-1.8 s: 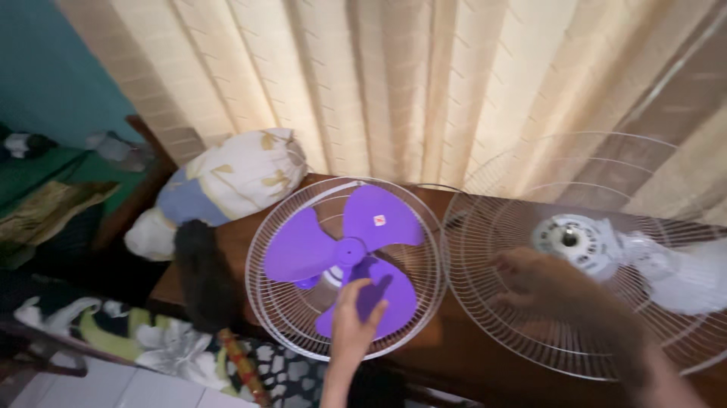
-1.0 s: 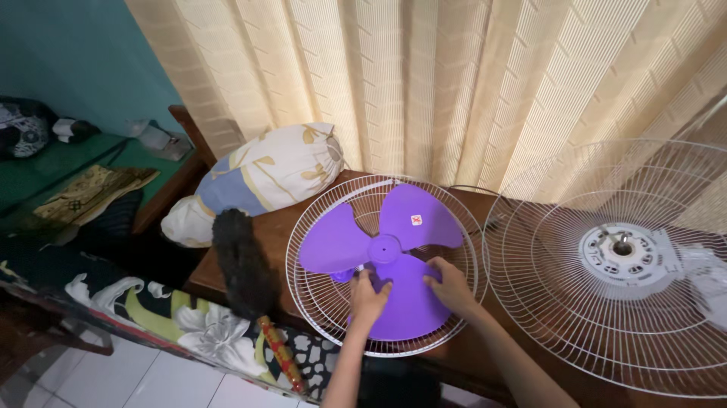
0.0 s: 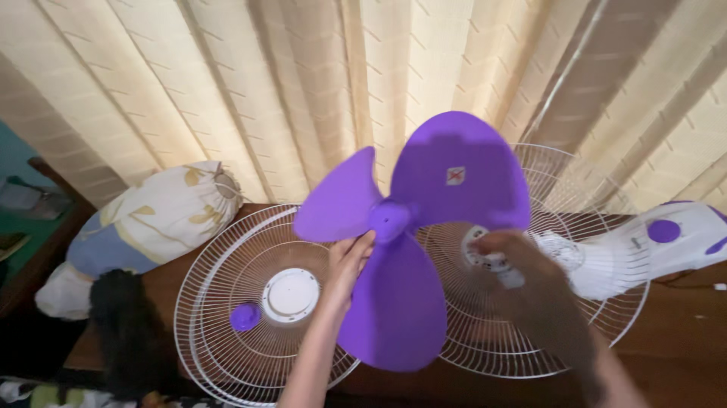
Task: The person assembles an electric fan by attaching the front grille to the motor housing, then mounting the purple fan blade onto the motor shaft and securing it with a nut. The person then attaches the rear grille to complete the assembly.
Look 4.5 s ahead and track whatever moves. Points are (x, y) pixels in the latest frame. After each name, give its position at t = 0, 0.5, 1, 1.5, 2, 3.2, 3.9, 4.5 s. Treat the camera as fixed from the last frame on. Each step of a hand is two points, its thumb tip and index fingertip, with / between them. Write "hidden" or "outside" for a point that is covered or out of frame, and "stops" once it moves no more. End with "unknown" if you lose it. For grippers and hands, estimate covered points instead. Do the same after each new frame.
purple three-blade fan propeller: (390, 221) (469, 184) (487, 158) (469, 168) (487, 206) (487, 219) (482, 225) (481, 215)
left hand: (373, 232)/(378, 240) (438, 194)/(452, 211) (445, 172)/(472, 180) (440, 174)/(452, 182) (467, 205)/(465, 210) (479, 222)/(479, 217) (474, 225)/(469, 232) (473, 216)/(469, 219)
right hand: (466, 272)/(466, 246) (589, 194)/(593, 151) (572, 150)/(602, 76) (615, 102)/(582, 114) (540, 168)/(539, 172) (497, 214)/(509, 206) (488, 218)/(503, 222) (486, 209)/(504, 205)

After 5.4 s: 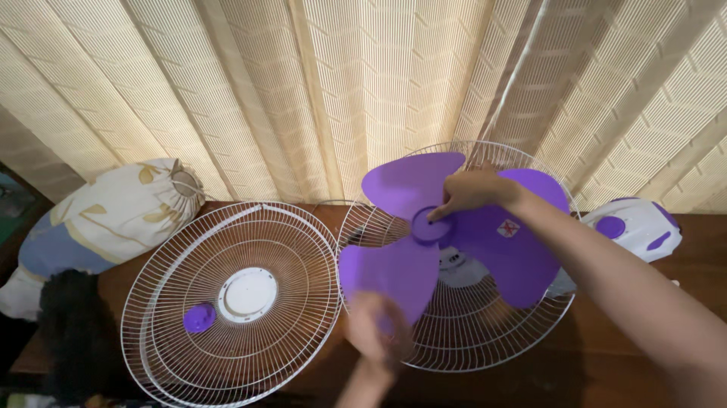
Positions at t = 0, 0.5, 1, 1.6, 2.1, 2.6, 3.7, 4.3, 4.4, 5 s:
left hand: (395, 289)/(393, 294) (459, 283)/(443, 258) (454, 278)/(445, 269) (452, 276)/(426, 252) (485, 363)/(457, 329) (429, 228)/(412, 231) (423, 225)/(422, 226) (428, 233)/(424, 229) stops

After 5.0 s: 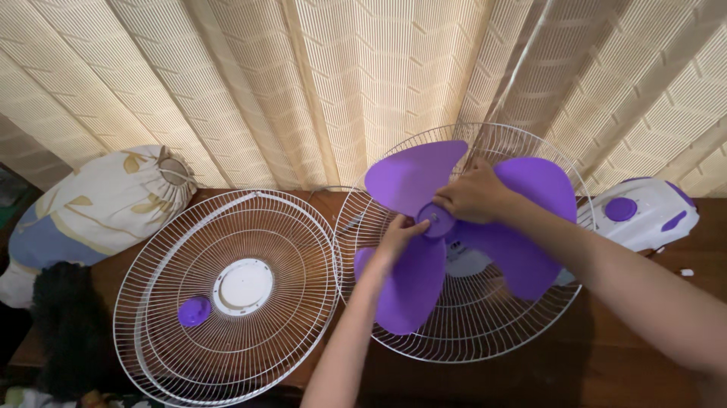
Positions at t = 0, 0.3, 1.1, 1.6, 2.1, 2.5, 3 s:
purple three-blade fan propeller: (435, 220) (435, 221) (438, 226) (440, 225) (435, 208) (434, 199) (432, 193)
white fan body with attached wire grille: (466, 258) (466, 258) (466, 258) (472, 247) (463, 232) (452, 232) (471, 233)
left hand: (428, 222)/(424, 218) (429, 225)/(426, 221) (433, 217)/(419, 182) (411, 379)/(410, 311) (398, 333)/(427, 318) (408, 337)/(432, 302) (413, 295)/(439, 268)
right hand: (436, 202)/(439, 201) (435, 204)/(437, 199) (457, 230)/(470, 245) (530, 265)/(519, 230) (485, 319)/(456, 269) (520, 268)/(482, 208) (505, 231)/(495, 200)

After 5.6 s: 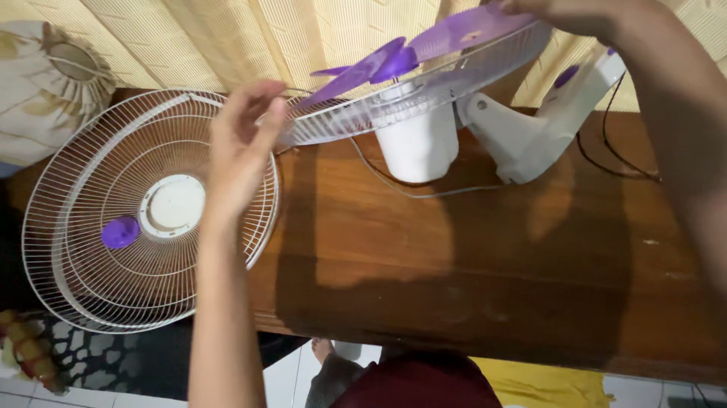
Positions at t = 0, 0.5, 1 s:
purple three-blade fan propeller: (398, 62) (401, 66) (386, 93)
white fan body with attached wire grille: (437, 119) (435, 118) (426, 147)
left hand: (287, 104)/(286, 87) (288, 107)/(276, 96) (289, 191)/(298, 167)
right hand: (514, 5)/(498, 3) (540, 33)/(507, 24) (536, 89)/(587, 27)

